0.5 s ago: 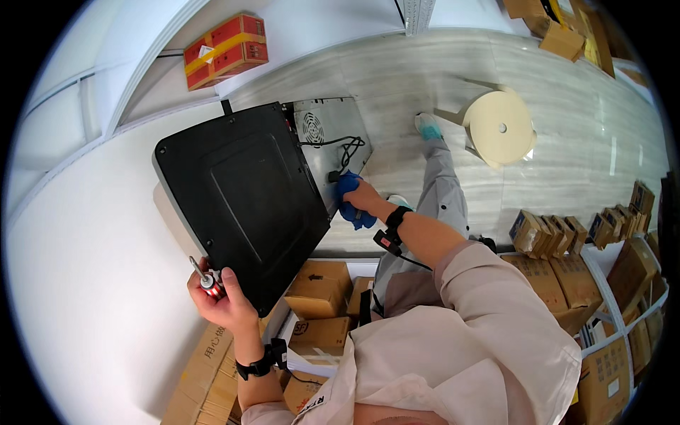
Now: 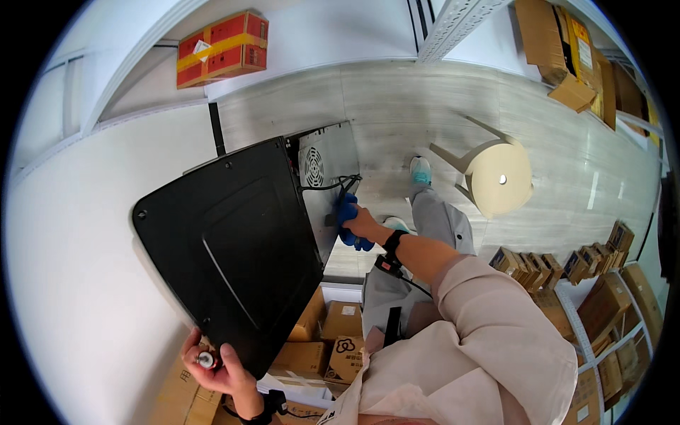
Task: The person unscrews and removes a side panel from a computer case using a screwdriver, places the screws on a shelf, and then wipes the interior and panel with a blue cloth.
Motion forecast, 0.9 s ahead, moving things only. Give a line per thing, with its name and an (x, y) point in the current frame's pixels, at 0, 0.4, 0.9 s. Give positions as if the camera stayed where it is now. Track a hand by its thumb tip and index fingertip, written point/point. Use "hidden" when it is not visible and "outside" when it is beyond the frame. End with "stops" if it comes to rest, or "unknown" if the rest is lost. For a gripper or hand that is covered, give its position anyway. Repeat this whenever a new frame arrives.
blue cloth: (350, 221) (353, 188) (337, 137)
left hand: (222, 344)/(206, 348) (221, 359)/(197, 360) (224, 358)/(201, 352)
right hand: (343, 224)/(352, 205) (347, 192)/(353, 176) (333, 150)/(341, 131)

